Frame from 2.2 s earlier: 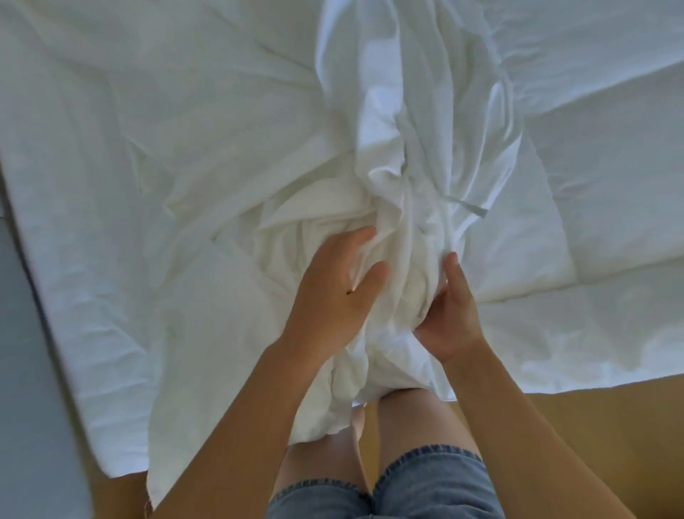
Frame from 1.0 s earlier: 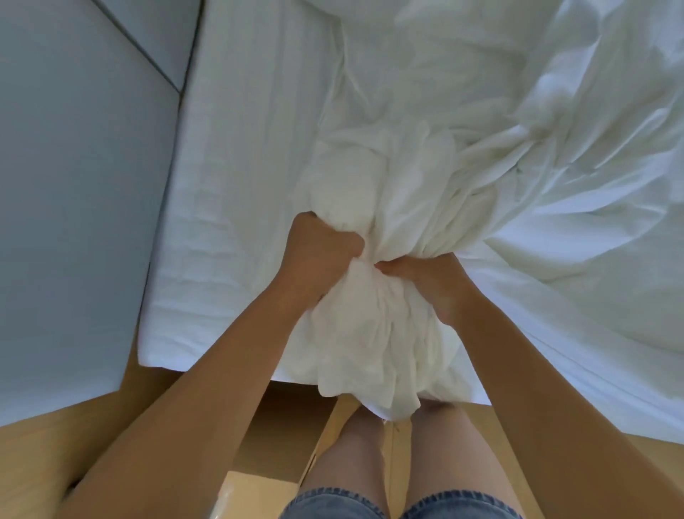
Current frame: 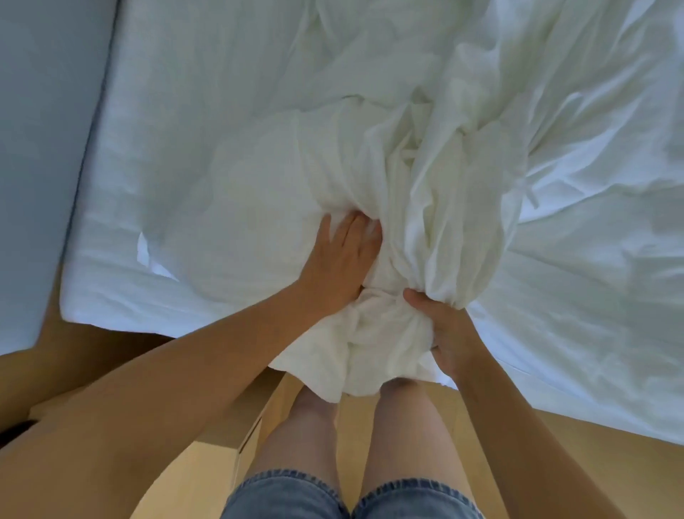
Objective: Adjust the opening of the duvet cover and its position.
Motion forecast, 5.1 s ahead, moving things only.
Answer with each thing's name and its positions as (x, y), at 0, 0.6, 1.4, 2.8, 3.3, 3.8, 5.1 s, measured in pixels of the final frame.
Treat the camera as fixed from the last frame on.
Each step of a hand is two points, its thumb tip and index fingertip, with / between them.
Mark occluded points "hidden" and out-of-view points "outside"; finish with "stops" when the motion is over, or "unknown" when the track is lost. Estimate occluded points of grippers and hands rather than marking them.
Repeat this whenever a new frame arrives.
white duvet cover: (374, 182) (534, 213) (498, 137) (416, 165) (247, 188) (252, 240) (330, 193)
white quilted duvet: (598, 300) outside outside stops
left hand: (348, 284)/(359, 235) (334, 238)/(324, 224) outside/(651, 108) (264, 200)/(262, 201) (50, 305)/(88, 316) (121, 340)/(106, 341) (189, 227)/(196, 236)
right hand: (400, 295)/(403, 272) (677, 343)/(683, 311) (682, 158)/outside (317, 179)/(340, 209) (166, 237)/(162, 248) (110, 305)/(138, 322) (268, 189)/(264, 198)

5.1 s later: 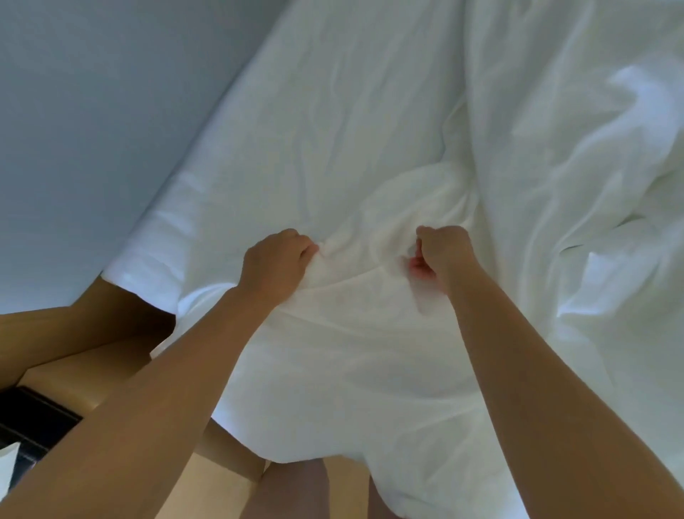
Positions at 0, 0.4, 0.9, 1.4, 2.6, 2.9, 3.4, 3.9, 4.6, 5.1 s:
white duvet cover: (492, 268) (483, 261) (464, 252) (437, 275) (406, 250) (482, 271) (586, 311) (536, 294) (563, 330) (538, 340)
white quilted duvet: outside outside outside outside outside outside outside outside (683, 373) (668, 366)
left hand: (314, 241)/(308, 248) (347, 243)/(341, 241) (302, 165)/(302, 166) (294, 255)/(271, 280) (443, 340)/(415, 294) (516, 385)/(471, 357) outside (581, 368)/(590, 388) (658, 408)/(602, 393) (612, 391)/(628, 406)
right hand: (416, 234)/(414, 244) (406, 242)/(418, 271) (396, 199)/(392, 207) (387, 233)/(411, 221) (475, 347)/(495, 316) (589, 421)/(656, 414) (658, 408)/(643, 385) (658, 404)/(617, 391) (633, 454)/(577, 423) (604, 459)/(581, 444)

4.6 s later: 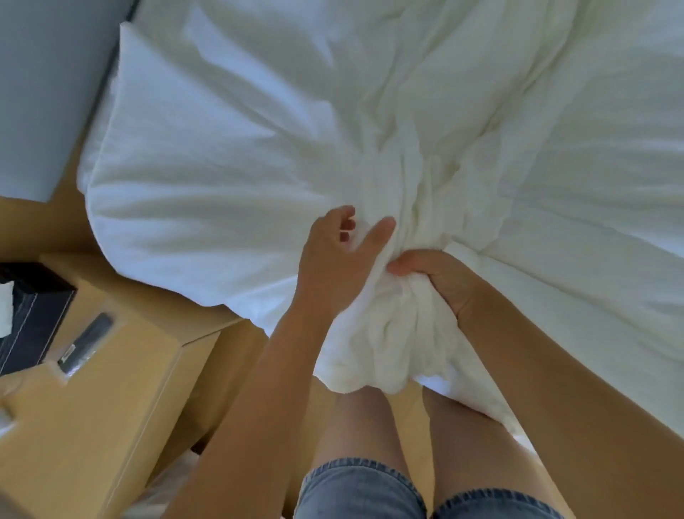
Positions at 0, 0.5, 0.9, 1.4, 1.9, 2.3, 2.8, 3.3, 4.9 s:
white duvet cover: (331, 161) (297, 169) (298, 181) (317, 190) (429, 212) (445, 220) (529, 196) (661, 271) outside
white quilted duvet: (609, 246) (581, 241) (595, 240) (667, 233) outside stops
left hand: (387, 214)/(371, 221) (380, 218)/(388, 228) (300, 238)/(305, 256) (253, 197)/(246, 197) (423, 267)/(413, 290) (522, 264)/(520, 280) (525, 253)/(494, 232) (571, 314)/(532, 323) outside
right hand: (384, 272)/(364, 260) (360, 279)/(352, 273) (357, 272)/(353, 264) (450, 298)/(435, 292) (598, 359)/(571, 338) (603, 348)/(565, 333) outside outside outside

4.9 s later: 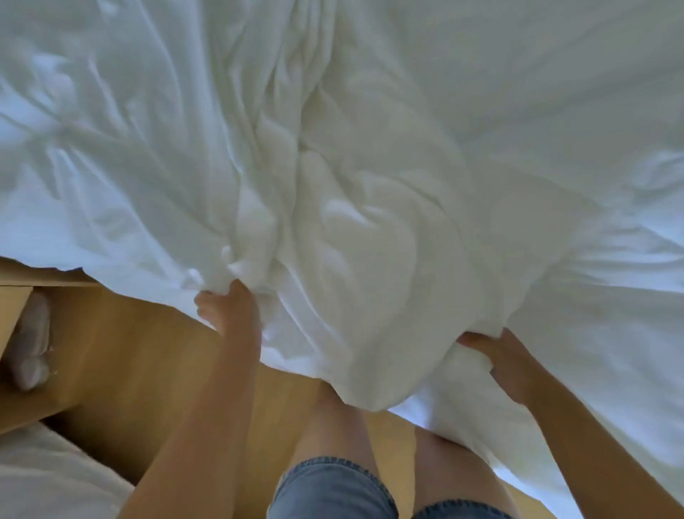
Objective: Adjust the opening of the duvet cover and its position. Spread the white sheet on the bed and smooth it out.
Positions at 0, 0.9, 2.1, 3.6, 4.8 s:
white duvet cover: (267, 182) (352, 199) (267, 195) (295, 194) (655, 474)
left hand: (235, 291)/(222, 294) (524, 282)/(534, 296) (315, 256)/(316, 266) (387, 267)/(375, 274) outside
right hand: (451, 345)/(447, 320) (521, 250)/(514, 260) (323, 289)/(339, 273) (416, 326)/(413, 310) outside

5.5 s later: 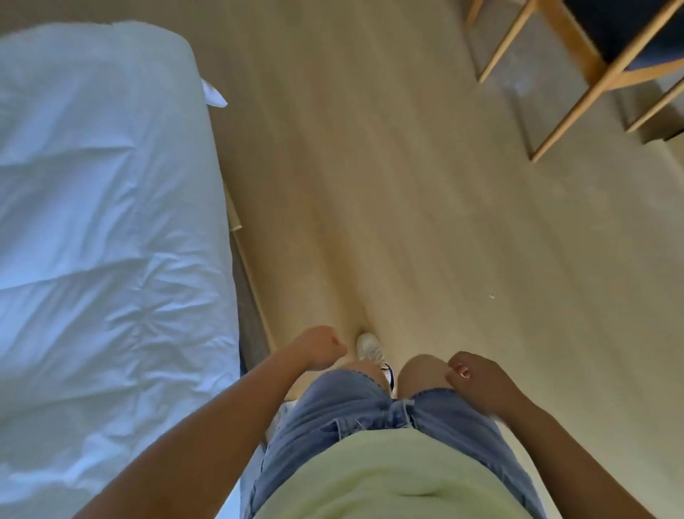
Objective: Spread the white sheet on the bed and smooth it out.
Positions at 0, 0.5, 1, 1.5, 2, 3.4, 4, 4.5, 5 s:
left hand: (341, 345)/(331, 357) (270, 130)/(268, 134) outside outside outside outside outside outside outside
right hand: (448, 371)/(447, 370) (353, 74)/(354, 78) outside outside outside outside outside outside outside

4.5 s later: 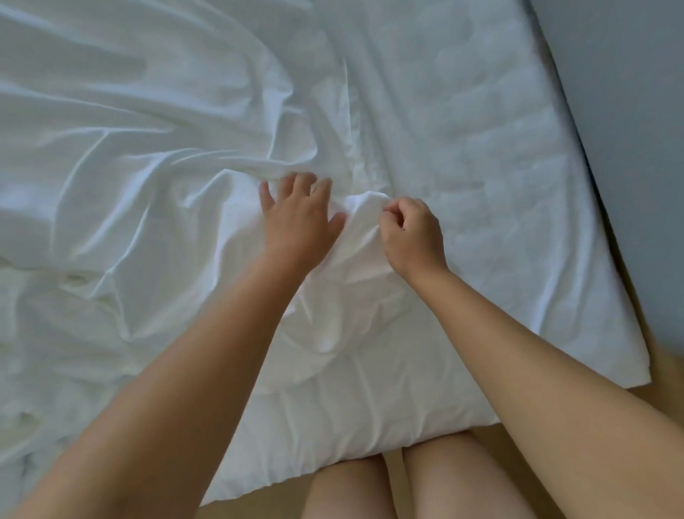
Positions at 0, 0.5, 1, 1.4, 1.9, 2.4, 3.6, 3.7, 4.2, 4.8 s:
white duvet cover: (171, 214) (178, 200) (186, 216) (204, 239) (373, 296) (338, 297) (314, 313) (327, 320) (371, 305) (285, 244)
left hand: (338, 209)/(322, 183) (264, 111)/(256, 121) (345, 202)/(333, 185) (378, 324)/(345, 307) (674, 436)/(618, 406) (586, 375)/(573, 385) (488, 336)/(442, 328) (509, 327)/(492, 340) (552, 362)/(551, 379) (463, 247)/(459, 262)
right hand: (390, 214)/(385, 225) (339, 205)/(351, 210) (380, 219)/(383, 240) (412, 267)/(419, 299) outside (581, 362)/(583, 382) (572, 383)/(561, 384) (635, 398)/(621, 396) (661, 440)/(646, 424) (514, 265)/(514, 266)

